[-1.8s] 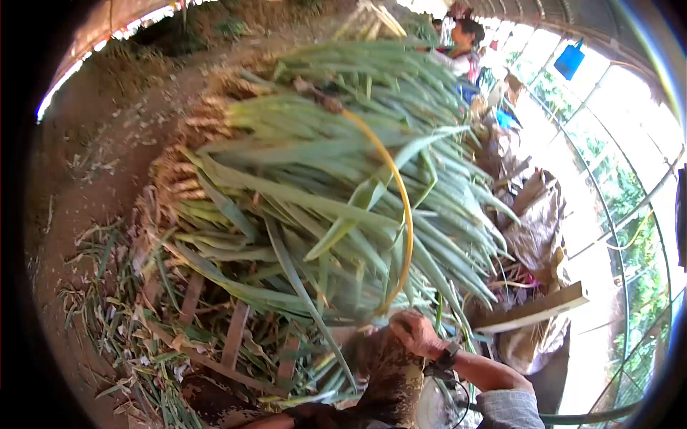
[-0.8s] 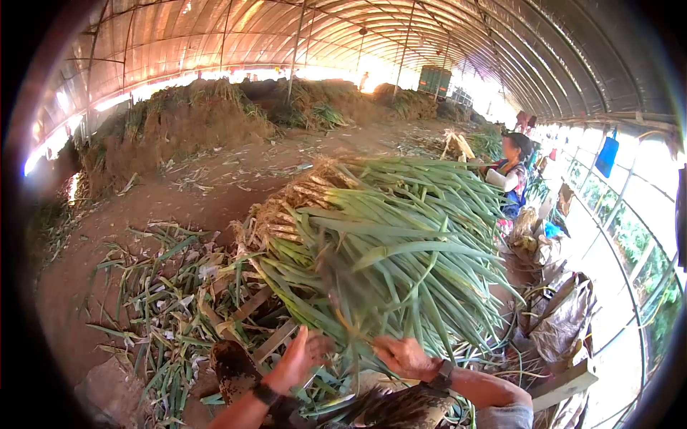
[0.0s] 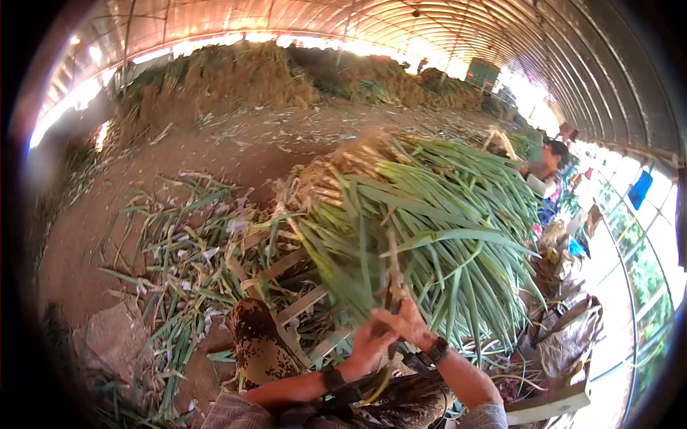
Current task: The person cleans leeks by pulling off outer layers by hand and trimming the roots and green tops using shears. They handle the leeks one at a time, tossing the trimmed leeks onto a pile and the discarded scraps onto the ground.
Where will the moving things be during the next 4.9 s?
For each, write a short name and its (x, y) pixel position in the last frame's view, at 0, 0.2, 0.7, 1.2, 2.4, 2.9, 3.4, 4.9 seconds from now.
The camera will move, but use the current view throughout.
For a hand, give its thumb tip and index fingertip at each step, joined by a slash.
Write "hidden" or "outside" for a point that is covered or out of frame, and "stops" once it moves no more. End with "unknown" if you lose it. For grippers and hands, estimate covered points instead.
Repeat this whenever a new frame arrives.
air gun tool with black grip and yellow hose: (393, 285) (384, 292) (353, 293) (285, 311) (359, 294) (353, 285) (391, 289) (389, 300)
bunch of unpeeled leeks: (381, 231) (381, 231) (381, 231) (376, 239) (345, 290) (340, 277) stops
thick leek with long white stalk: hidden hidden hidden hidden (381, 246) (363, 259) (363, 259) (369, 255)
left hand: (396, 329)/(397, 322) (394, 333)/(394, 326) (363, 309)/(365, 303) (293, 319)/(296, 315) (368, 319)/(368, 318) (361, 301)/(363, 301) (401, 320)/(405, 307) (350, 232)/(360, 232)
right hand: (376, 307)/(391, 282) (372, 320)/(372, 302) (428, 235)/(455, 188) (442, 246)/(458, 231) (382, 361)/(403, 335) (404, 331)/(410, 318) (390, 311)/(391, 296) (403, 314)/(408, 298)

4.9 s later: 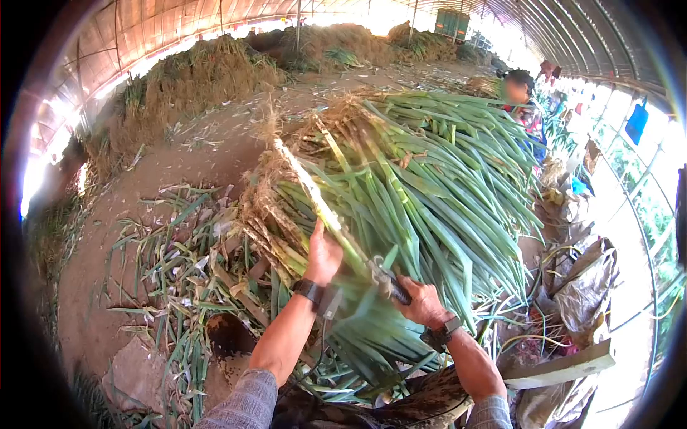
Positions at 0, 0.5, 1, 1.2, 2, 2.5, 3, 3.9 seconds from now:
air gun tool with black grip and yellow hose: (382, 279) (373, 274) (372, 267) (375, 251) (337, 217) (320, 223) (329, 226) (310, 220)
thick leek with long white stalk: (343, 238) (337, 234) (332, 238) (329, 238) (302, 241) (277, 243) (286, 243) (269, 240)
left hand: (319, 216)/(332, 212) (308, 215)/(318, 211) (308, 209)/(319, 203) (305, 210)/(320, 203) (290, 209)/(310, 207) (277, 213)/(297, 228) (278, 212)/(298, 225) (286, 208)/(310, 202)
right hand: (397, 297)/(398, 278) (388, 293)/(387, 271) (389, 285)/(386, 263) (394, 273)/(391, 250) (357, 236)/(352, 210) (345, 241)/(339, 216) (355, 245)/(350, 219) (329, 238)/(326, 216)

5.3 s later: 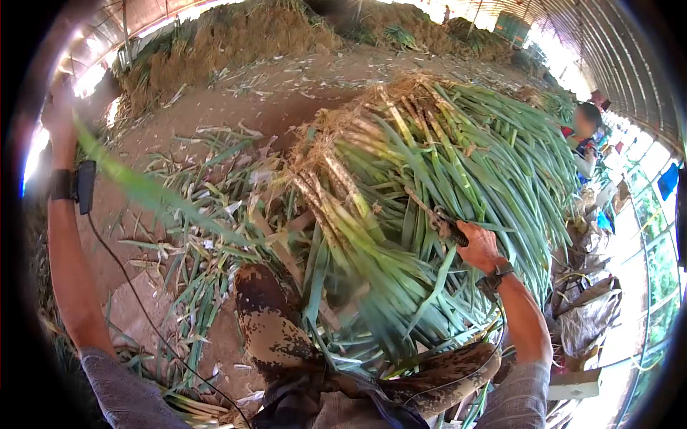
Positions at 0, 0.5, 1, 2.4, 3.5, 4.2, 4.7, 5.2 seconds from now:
air gun tool with black grip and yellow hose: (443, 225) (399, 260) (396, 274) (410, 269) (394, 244) (417, 275) (426, 280) (433, 283)
thick leek with long white stalk: (94, 148) (177, 295) stops
slender leek with white stalk: hidden (338, 227) (337, 227) (352, 224) (365, 245) (347, 215) (288, 7) (563, 240)
left hand: (73, 77)/(76, 67) (259, 217)/(261, 222) (328, 209)/(324, 209) (341, 203)/(345, 201) (358, 228)/(365, 224) (311, 173)/(318, 173) (209, 41)/(207, 23) (524, 350)/(530, 346)
right hand: (461, 242)/(458, 222) (416, 273)/(414, 261) (411, 286)/(411, 273) (421, 287)/(422, 268) (410, 260)/(410, 237) (432, 290)/(431, 275) (441, 303)/(442, 286) (446, 301)/(447, 286)

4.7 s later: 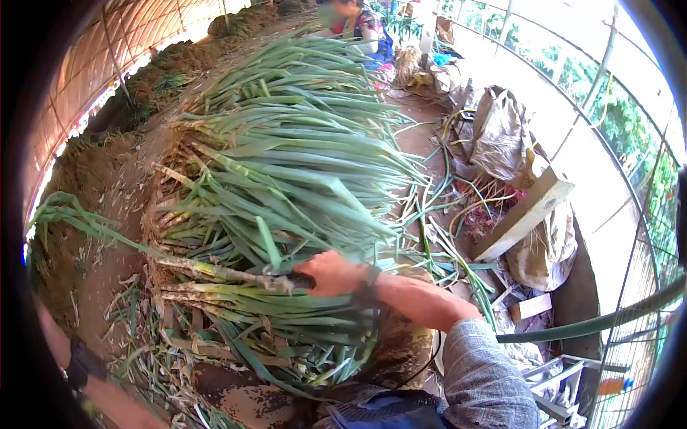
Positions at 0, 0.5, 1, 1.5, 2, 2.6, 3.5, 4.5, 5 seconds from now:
air gun tool with black grip and yellow hose: (279, 282) (293, 275) (273, 289) (271, 285) (280, 282) (256, 269) (287, 297) (205, 288) (224, 289)
slender leek with white stalk: (38, 231) (328, 135) hidden hidden hidden hidden hidden hidden hidden
leafy leek with white stalk: hidden hidden (214, 294) (218, 300) (215, 287) (223, 280) (220, 297) (189, 321) (196, 319)
right hand: (311, 285)/(300, 272) (317, 277)/(306, 265) (293, 295)/(286, 284) (289, 291)/(281, 277) (295, 295)/(284, 274) (273, 270)/(259, 254) (304, 300)/(290, 285) (223, 291)/(205, 276) (240, 294)/(223, 276)

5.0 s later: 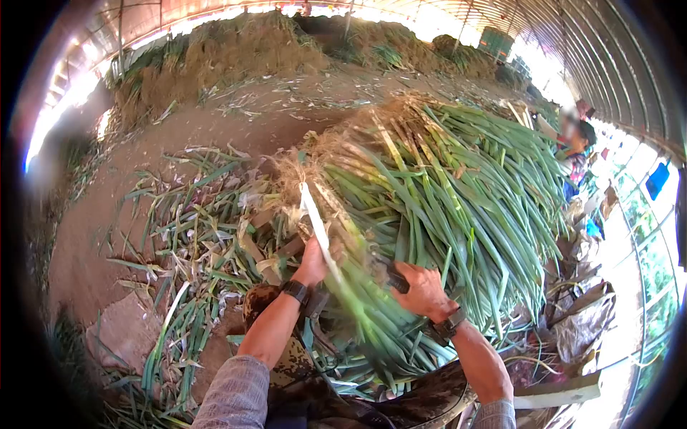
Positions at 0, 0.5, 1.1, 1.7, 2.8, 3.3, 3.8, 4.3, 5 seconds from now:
air gun tool with black grip and yellow hose: (383, 271) (382, 265) (385, 276) (381, 282) (396, 308) (398, 288) (389, 292) (360, 265) (347, 244)
leafy leek with white stalk: (333, 266) (331, 262) (323, 263) (322, 265) (284, 247) (99, 256) (176, 332) stops
left hand: (319, 222)/(330, 237) (328, 223)/(333, 230) (306, 207)/(314, 211) (294, 200)/(321, 206) (264, 176)/(261, 187) (106, 175)/(95, 167) (309, 245)/(312, 244) (316, 245)/(321, 244) (326, 238)/(330, 237)
right hand: (393, 286)/(394, 263) (397, 282)/(395, 263) (400, 292)/(400, 272) (395, 298)/(393, 276) (413, 320)/(410, 305) (414, 303)/(413, 288) (407, 300)/(404, 290) (375, 276)/(372, 265) (359, 255)/(360, 240)

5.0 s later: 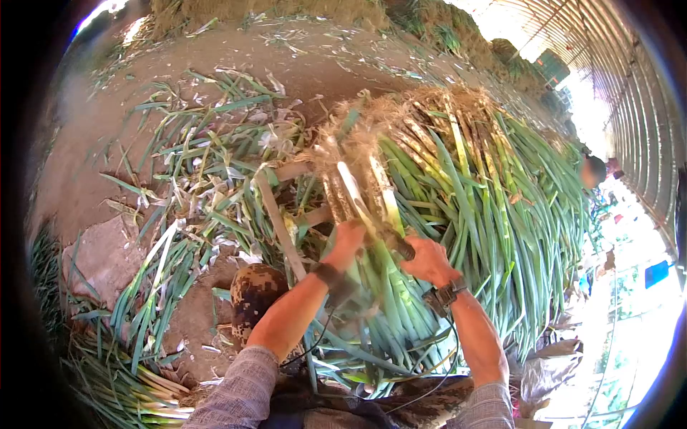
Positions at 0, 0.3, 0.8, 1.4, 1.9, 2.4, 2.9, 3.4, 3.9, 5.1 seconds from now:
air gun tool with black grip and yellow hose: (392, 238) (423, 295) (438, 297) (423, 300) (421, 330) (406, 309) (397, 314) (390, 309) (380, 272) (384, 310)
leek with long white stalk: (368, 225) (382, 233) (405, 269) (395, 257) (352, 231) (115, 113) (168, 281) stops
thin leek with white stalk: hidden hidden hidden hidden hidden (364, 275) (364, 275) (347, 262) (347, 246) (332, 275)
left hand: (366, 221)/(369, 220) (372, 214)/(372, 216) (408, 265)/(409, 260) (399, 261)/(401, 261) (332, 184)/(354, 197) (109, 39)/(115, 57) (283, 229)/(282, 222) (333, 229)/(331, 225) (331, 213)/(339, 210) (327, 241)/(330, 242)
right hand: (402, 256)/(406, 238) (432, 311)/(432, 293) (441, 316)/(451, 296) (434, 314)/(439, 294) (432, 342)/(435, 324) (417, 325)/(420, 311) (406, 330)/(407, 311) (399, 328)/(401, 312) (388, 289)/(392, 273) (399, 322)/(398, 306)

